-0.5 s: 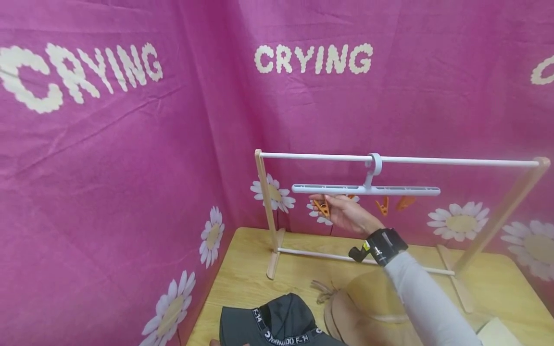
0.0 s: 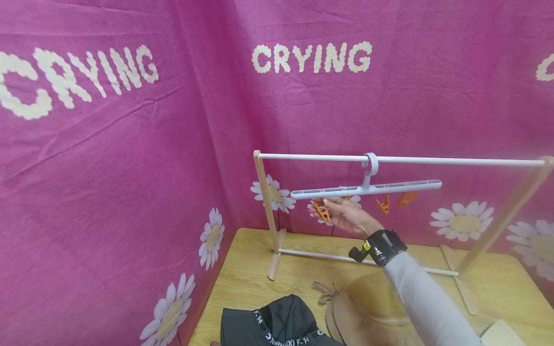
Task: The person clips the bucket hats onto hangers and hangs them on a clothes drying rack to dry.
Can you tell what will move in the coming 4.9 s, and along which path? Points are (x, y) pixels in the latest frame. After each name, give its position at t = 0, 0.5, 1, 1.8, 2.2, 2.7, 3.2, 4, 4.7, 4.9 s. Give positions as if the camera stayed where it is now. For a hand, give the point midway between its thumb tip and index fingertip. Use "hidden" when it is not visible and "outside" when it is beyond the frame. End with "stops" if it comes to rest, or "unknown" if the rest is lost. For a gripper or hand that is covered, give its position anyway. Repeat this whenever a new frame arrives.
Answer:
black bucket hat with lettered band: (274, 325) (274, 323) (273, 321) (266, 311) (263, 300) (273, 282) (292, 274) (310, 265) (314, 261) (316, 260)

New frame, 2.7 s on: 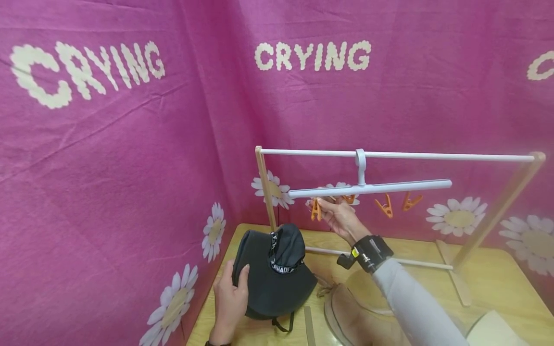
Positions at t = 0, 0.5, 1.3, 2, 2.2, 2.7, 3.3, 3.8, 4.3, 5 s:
black bucket hat with lettered band: (274, 273) (293, 265) (310, 257) (314, 253) (316, 252) (316, 249) (323, 250) (331, 248) (342, 243) (342, 243)
left hand: (251, 259) (274, 248) (292, 240) (298, 238) (298, 238) (298, 236) (302, 238) (305, 239) (313, 256) (324, 292)
right hand: (320, 194) (318, 193) (313, 191) (313, 192) (313, 191) (316, 193) (318, 196) (332, 205) (352, 204) (354, 189)

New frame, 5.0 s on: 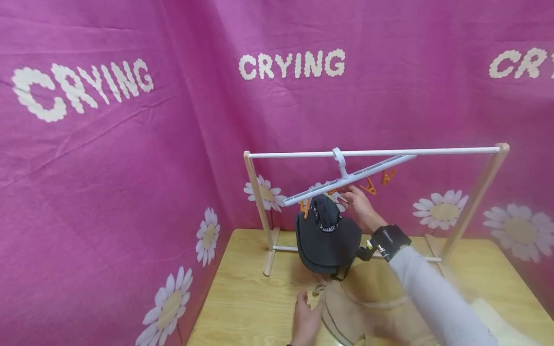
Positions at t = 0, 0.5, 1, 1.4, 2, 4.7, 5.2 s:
beige sun hat with bow: (370, 309) (371, 303) (371, 299) (369, 298) (368, 295) (346, 268) (335, 258)
left hand: (317, 289) (329, 304) (338, 303) (340, 304) (342, 295) (332, 271) (324, 251)
right hand: (339, 188) (337, 186) (331, 195) (330, 197) (339, 191) unknown

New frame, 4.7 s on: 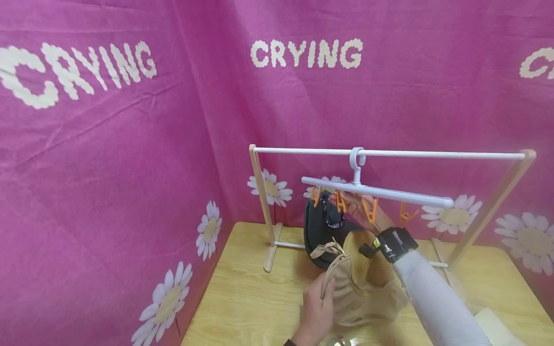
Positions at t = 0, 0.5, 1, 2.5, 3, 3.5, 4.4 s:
beige sun hat with bow: (362, 287) (350, 277) (347, 277) (344, 272) (348, 268) (353, 268) (360, 256)
left hand: (336, 273) (329, 253) (328, 240) (334, 225) (337, 218) (341, 216) (338, 233)

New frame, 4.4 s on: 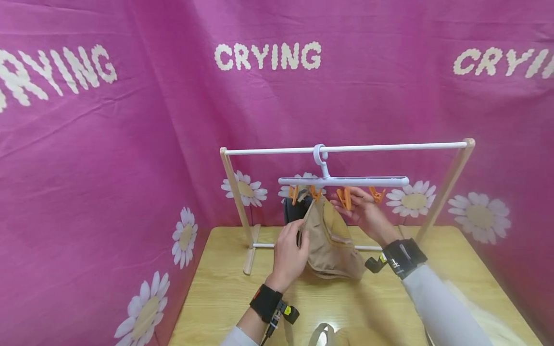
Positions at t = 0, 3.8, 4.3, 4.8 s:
beige sun hat with bow: (329, 242) (308, 230) stops
khaki sun hat with straps: (345, 338) hidden (350, 317) (345, 312)
right hand: (346, 192) (333, 192) stops

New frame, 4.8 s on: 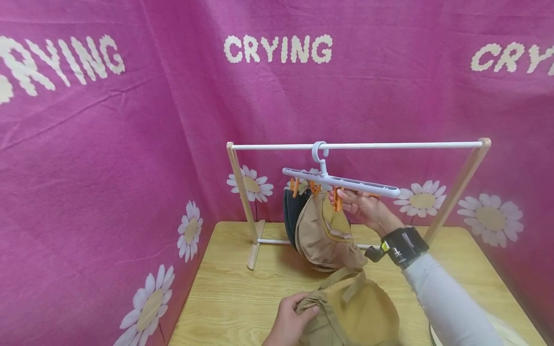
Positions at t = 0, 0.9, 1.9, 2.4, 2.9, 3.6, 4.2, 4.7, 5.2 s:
khaki sun hat with straps: (351, 312) (341, 286) (335, 275) (328, 264) (325, 262) (322, 260) (324, 263) (322, 258) (323, 254)
left hand: (323, 294) (320, 260) (323, 234) (325, 221) (325, 217) (320, 212) stops
right hand: (338, 189) (332, 191) (329, 189) (328, 191) (328, 191) (327, 192) stops

